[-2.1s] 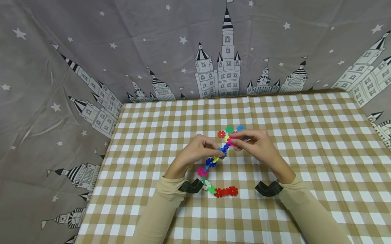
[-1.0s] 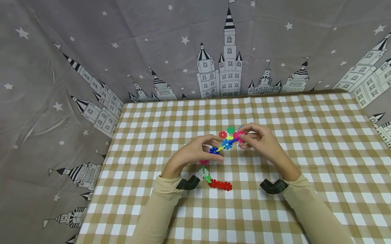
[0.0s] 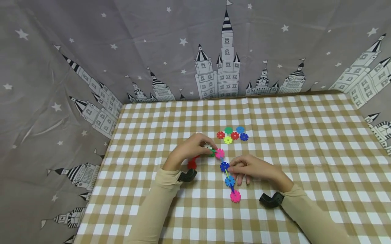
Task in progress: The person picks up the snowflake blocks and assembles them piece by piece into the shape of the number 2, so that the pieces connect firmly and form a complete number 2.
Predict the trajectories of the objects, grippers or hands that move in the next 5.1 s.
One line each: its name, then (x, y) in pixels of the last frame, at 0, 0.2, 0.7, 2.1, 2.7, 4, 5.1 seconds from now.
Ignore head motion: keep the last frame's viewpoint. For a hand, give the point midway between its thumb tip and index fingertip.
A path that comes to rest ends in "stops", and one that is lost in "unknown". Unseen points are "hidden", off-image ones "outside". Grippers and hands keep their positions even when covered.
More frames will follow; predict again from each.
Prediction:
multicolored snowflake block chain: (224, 166) (224, 167) (220, 164) (206, 146) (218, 146) (215, 143) (209, 142)
light green snowflake block: (211, 154) (211, 154) (211, 154) (217, 153) (222, 164) (220, 163) (213, 160)
left hand: (207, 151) (211, 147) (204, 166) (198, 171) (207, 169) (206, 167) (200, 163)
right hand: (220, 171) (216, 167) (212, 163) (210, 154) (217, 165) (212, 165) (213, 135)

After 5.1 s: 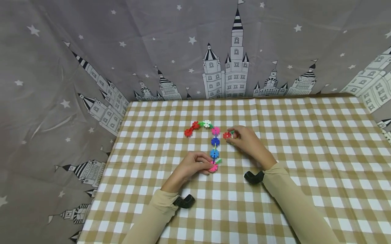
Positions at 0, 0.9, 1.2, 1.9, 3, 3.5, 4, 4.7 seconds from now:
orange-red snowflake block: (227, 136) (226, 160) (225, 162) stops
yellow snowflake block: (235, 142) (235, 142) (235, 142) (235, 142) (236, 146) (233, 160) (231, 160) (229, 160)
left hand: (205, 164) (204, 164) (204, 164) (203, 164) (204, 165) (204, 165) (207, 162) (217, 165)
right hand: (219, 135) (219, 155) (217, 158) (214, 160) (227, 146) (225, 160) (223, 161) (221, 161)

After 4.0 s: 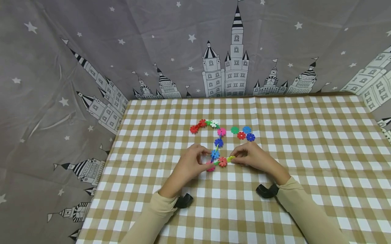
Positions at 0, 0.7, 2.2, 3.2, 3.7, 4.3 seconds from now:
dark blue snowflake block: (250, 137) (250, 137) (251, 136) (236, 153) (233, 157) (232, 157)
left hand: (207, 160) (216, 164) (216, 162) (220, 159) stops
right hand: (223, 160) (220, 160) (241, 136) (231, 150) (227, 154) (225, 154)

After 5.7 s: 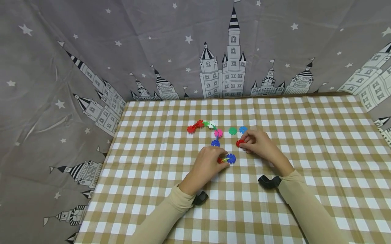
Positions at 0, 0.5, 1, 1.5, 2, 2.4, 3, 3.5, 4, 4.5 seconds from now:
red snowflake block: (240, 143) (241, 155) (240, 157) (239, 157) (238, 158) (238, 159) (238, 158) (238, 158) (239, 158) hidden
green snowflake block: (233, 131) (233, 131) (233, 131) (233, 131) (233, 131) (233, 131) (239, 142) (248, 149) (246, 157) (244, 158)
left hand: (222, 159) (223, 160) (223, 161) (223, 161) (222, 161) (222, 162) (223, 161) (230, 158) stops
right hand: (233, 143) (234, 156) (232, 159) (230, 159) (230, 136) (224, 131) (232, 143) (239, 149) (238, 153) (235, 153)

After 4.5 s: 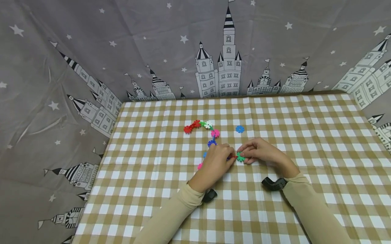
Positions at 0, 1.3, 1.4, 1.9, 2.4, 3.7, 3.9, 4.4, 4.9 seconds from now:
light blue snowflake block: (240, 129) (240, 129) (240, 129) (240, 129) (243, 138) (246, 156) (246, 156) (245, 157) (251, 162)
left hand: (228, 158) (228, 158) (228, 158) (228, 159) (229, 160) (226, 159) (226, 159) (212, 144) (211, 145)
right hand: (232, 153) (230, 155) (231, 153) (232, 128) (235, 138) (238, 158) (238, 159) (236, 158) (243, 163)

